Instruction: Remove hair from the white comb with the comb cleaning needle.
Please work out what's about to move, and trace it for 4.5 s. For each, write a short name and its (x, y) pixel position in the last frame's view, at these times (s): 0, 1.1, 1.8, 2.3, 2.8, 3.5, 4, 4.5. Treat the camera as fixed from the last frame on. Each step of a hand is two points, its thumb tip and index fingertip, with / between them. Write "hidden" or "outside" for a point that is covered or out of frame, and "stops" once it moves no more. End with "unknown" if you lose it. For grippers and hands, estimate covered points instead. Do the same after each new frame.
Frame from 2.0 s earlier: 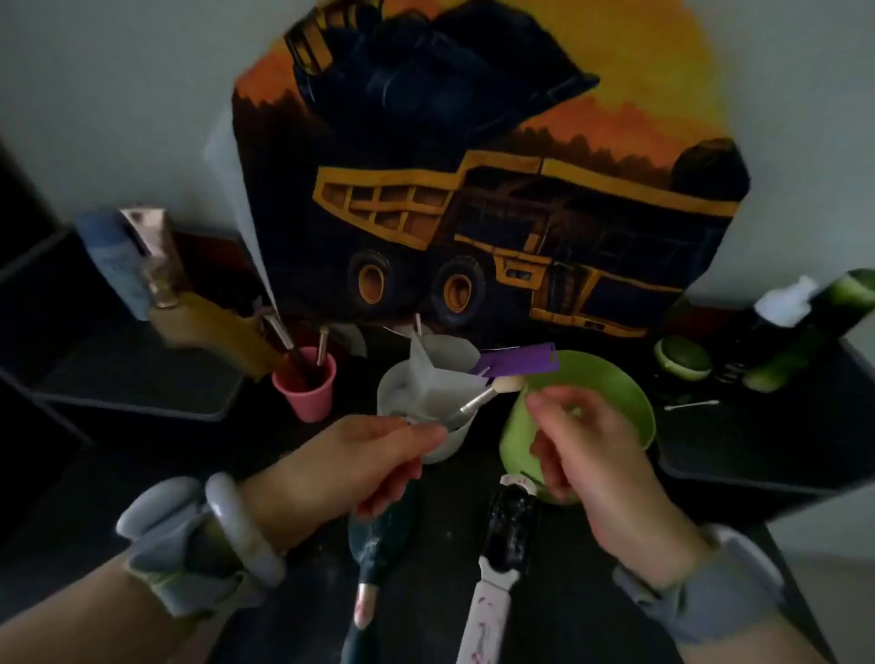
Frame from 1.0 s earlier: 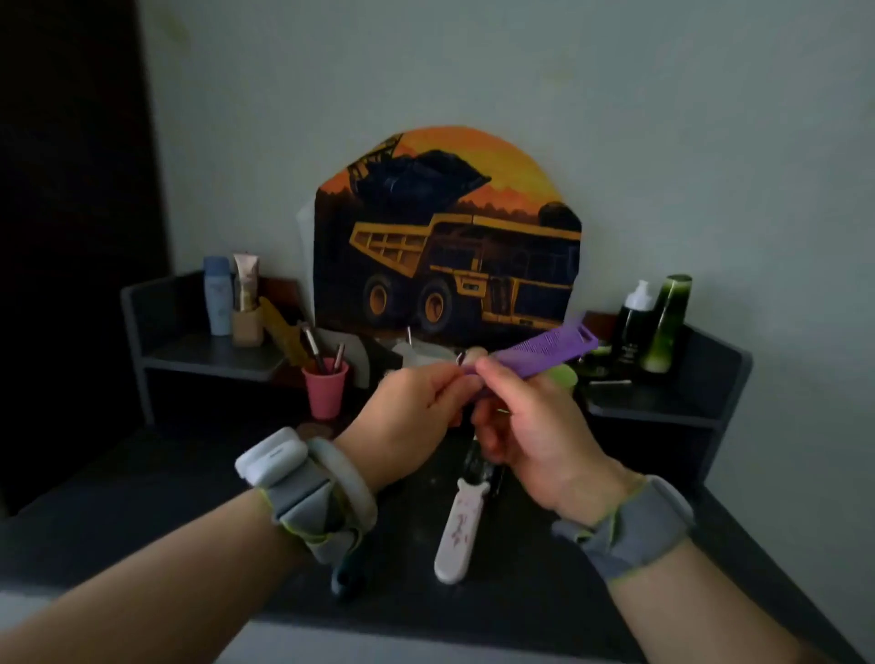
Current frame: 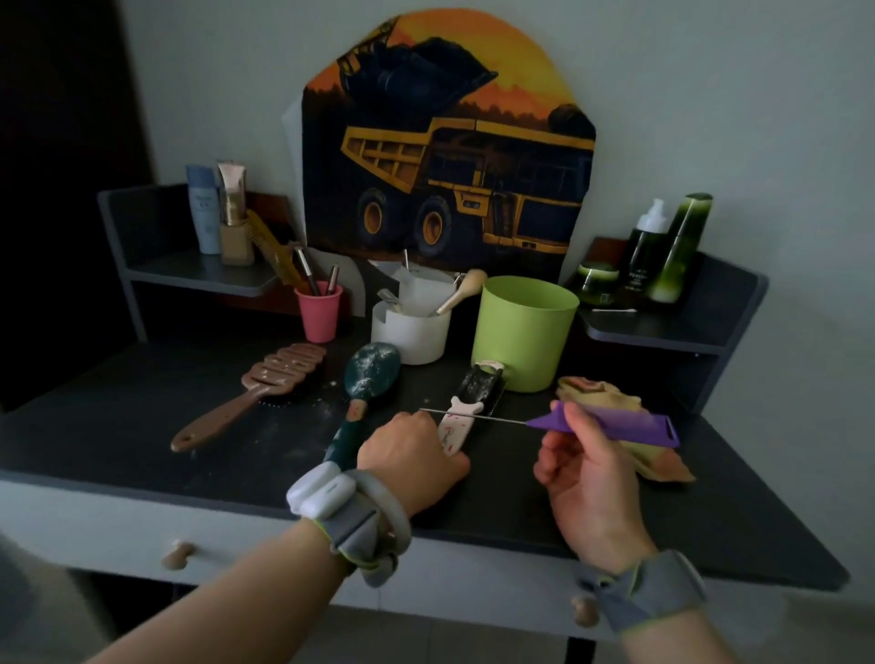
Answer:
purple tail comb with metal needle: (602, 423) (614, 332) (556, 329) (636, 283) (606, 230) (550, 277) (594, 277) (555, 238)
white hairbrush with black bristles: (465, 411) (413, 365) (427, 371) (417, 366) (410, 356) stops
left hand: (463, 448)/(431, 435) (387, 384)/(418, 408) (392, 383)/(419, 421) (385, 382)/(413, 411) (388, 382)/(413, 394) (392, 386)/(413, 369) (387, 385)/(411, 382) (395, 389)/(411, 375)
right hand: (562, 402)/(548, 405) (592, 320)/(578, 313) (524, 319)/(512, 306) (612, 263)/(597, 252) (552, 232)/(534, 224) (508, 288)/(495, 287) (556, 293)/(552, 320) (502, 241)/(489, 230)

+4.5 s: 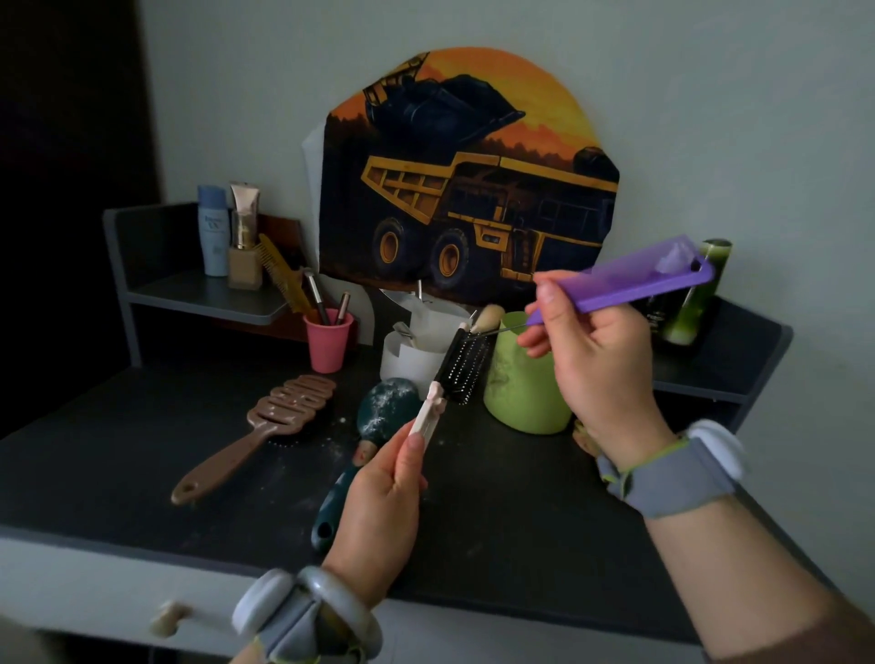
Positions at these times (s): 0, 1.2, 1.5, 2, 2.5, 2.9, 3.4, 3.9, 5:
purple tail comb with metal needle: (604, 289) (665, 318) (666, 282) (614, 322) (618, 342) (619, 355) (607, 298) (580, 310) (732, 258)
white hairbrush with black bristles: (435, 397) (420, 397) (432, 400) (432, 399) (424, 392) (412, 385) (429, 399) (426, 395) (442, 422)
left hand: (418, 435)/(434, 420) (397, 424)/(420, 431) (406, 427)/(425, 426) (404, 430)/(427, 424) (397, 423)/(420, 413) (382, 420)/(410, 409) (396, 424)/(424, 421) (394, 424)/(423, 428) (415, 435)/(437, 438)
right hand: (545, 289)/(533, 277) (616, 322)/(605, 347) (602, 274)/(583, 277) (562, 319)/(550, 318) (575, 352)/(566, 364) (577, 368)/(570, 385) (553, 312)/(539, 325) (531, 315)/(520, 310) (674, 240)/(666, 217)

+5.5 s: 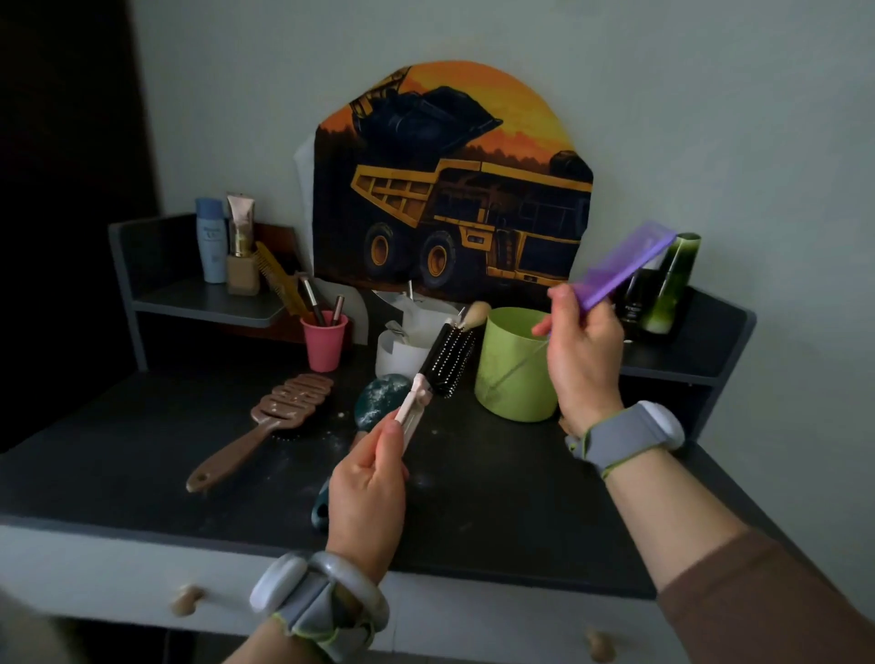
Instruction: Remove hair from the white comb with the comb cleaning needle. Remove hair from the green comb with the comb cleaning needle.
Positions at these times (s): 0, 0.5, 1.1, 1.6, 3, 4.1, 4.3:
purple tail comb with metal needle: (608, 277) (498, 305) (610, 310) (540, 329) (545, 259) (541, 276) (552, 280)
white hairbrush with black bristles: (420, 392) (437, 389) (412, 399) (424, 429) (430, 443) stops
dark green hairbrush: (370, 420) (370, 420) (370, 420) (370, 420) (381, 392) (385, 384) (385, 385)
left hand: (387, 419)/(408, 429) (408, 427)/(417, 401) (393, 415)/(416, 430) (414, 420)/(419, 447) (378, 436)/(372, 444) (379, 429)/(389, 446) (380, 431)/(390, 447)
right hand: (563, 285)/(549, 293) (459, 338)/(470, 352) (567, 348)/(567, 363) (515, 344)/(542, 363) (520, 294)/(511, 322) (485, 274)/(471, 271) (495, 277)/(480, 277)

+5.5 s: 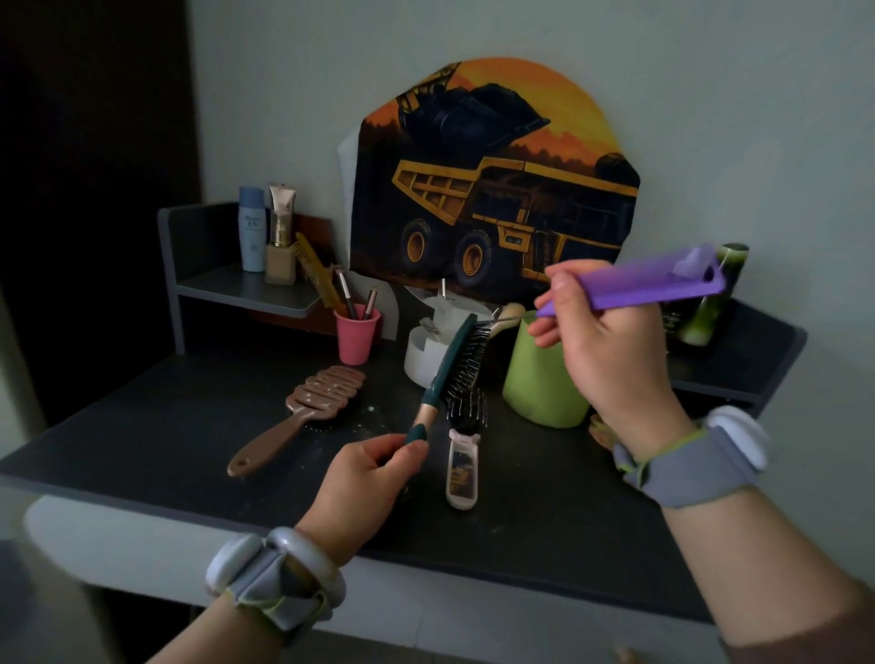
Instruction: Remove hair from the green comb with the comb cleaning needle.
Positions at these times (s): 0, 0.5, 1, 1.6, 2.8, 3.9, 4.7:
purple tail comb with metal needle: (619, 288) (607, 330) (645, 320) (627, 300) (649, 334) (608, 318) (677, 363)
dark green hairbrush: (436, 390) (433, 388) (432, 391) (430, 391) (417, 380) stops
left hand: (422, 437)/(429, 441) (419, 435)/(427, 445) (420, 434)/(427, 440) (418, 434)/(425, 441) (406, 426)/(421, 438) stops
right hand: (558, 275)/(544, 271) (558, 323)/(547, 330) (592, 315)/(578, 321) (575, 289)/(559, 288) (609, 341)/(594, 360) (548, 307)/(530, 310) (625, 357)/(609, 363)

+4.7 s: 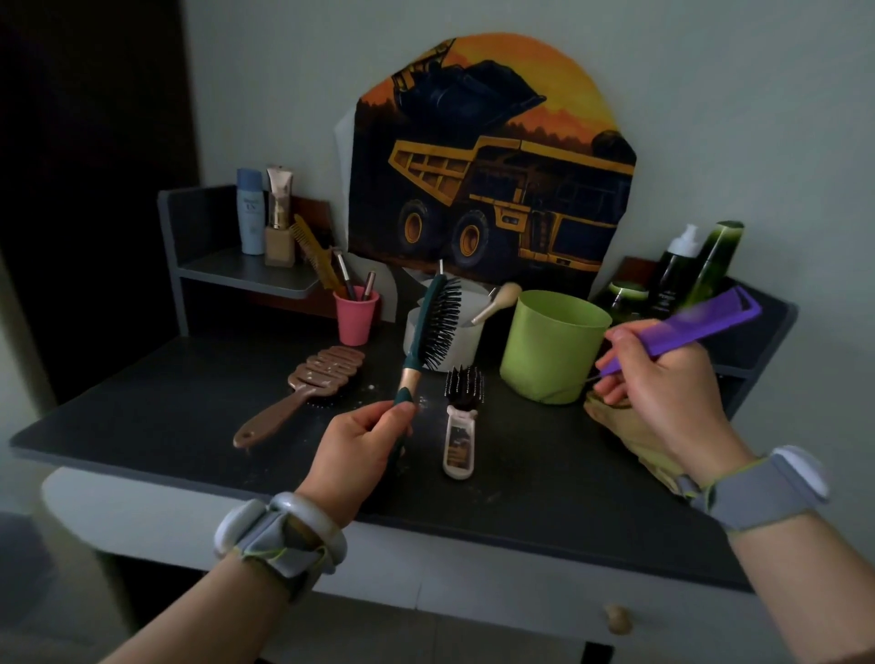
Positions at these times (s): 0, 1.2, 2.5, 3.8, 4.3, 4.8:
purple tail comb with metal needle: (666, 335) (612, 316) (602, 289) (530, 278) (536, 274) (581, 315)
dark green hairbrush: (416, 357) (415, 356) (412, 353) (456, 323) (426, 341) (376, 393)
left hand: (409, 400)/(422, 412) (409, 402)/(422, 413) (410, 402)/(424, 415) (433, 377)/(444, 394) (409, 379)/(422, 396) (368, 428)/(359, 436)
right hand: (616, 331)/(600, 337) (560, 307)/(547, 314) (548, 276)/(534, 281) (484, 266)/(477, 296) (483, 321)/(483, 335) (549, 369)/(554, 378)

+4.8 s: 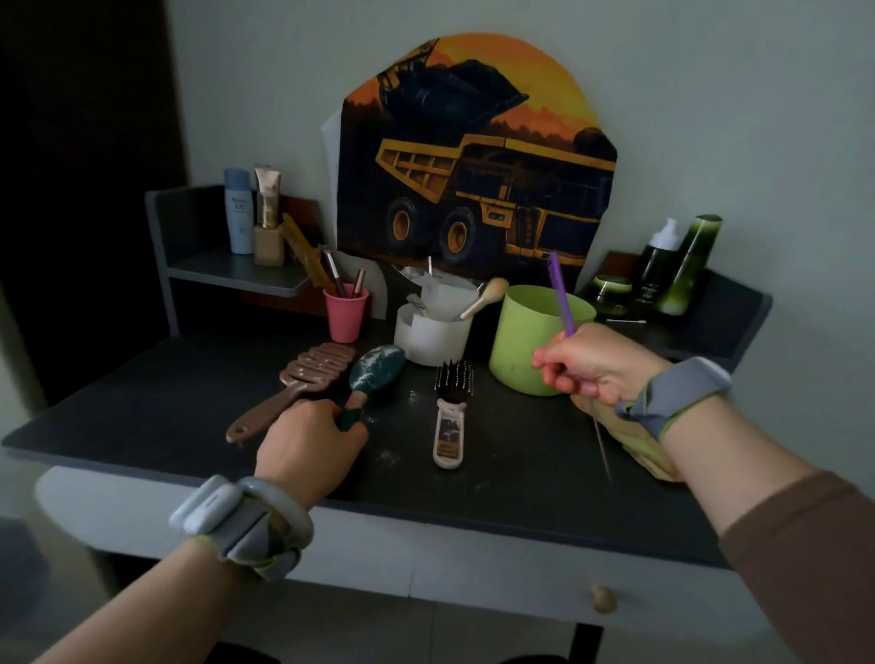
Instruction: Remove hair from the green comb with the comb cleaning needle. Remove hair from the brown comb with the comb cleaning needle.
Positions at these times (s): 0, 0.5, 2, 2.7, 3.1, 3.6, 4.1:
purple tail comb with metal needle: (565, 308) (536, 331) (613, 247) (579, 296) (626, 338) (608, 283) (610, 322)
dark green hairbrush: (365, 385) (375, 387) (374, 364) stops
brown vented hairbrush: (298, 386) (298, 386) (363, 343) (437, 345) (400, 330) (431, 343) (413, 345)
left hand: (360, 421)/(351, 430) (377, 414)/(350, 422) (342, 372)/(353, 366) (411, 376)/(423, 362) (377, 360)/(388, 349) (408, 374)/(418, 363) (392, 366)/(402, 357)
right hand: (535, 361)/(539, 369) (528, 358)/(546, 364) (548, 238)/(528, 248) (529, 290)/(515, 303) (573, 337)/(561, 347) (541, 274)/(524, 284) (558, 319)/(545, 331)

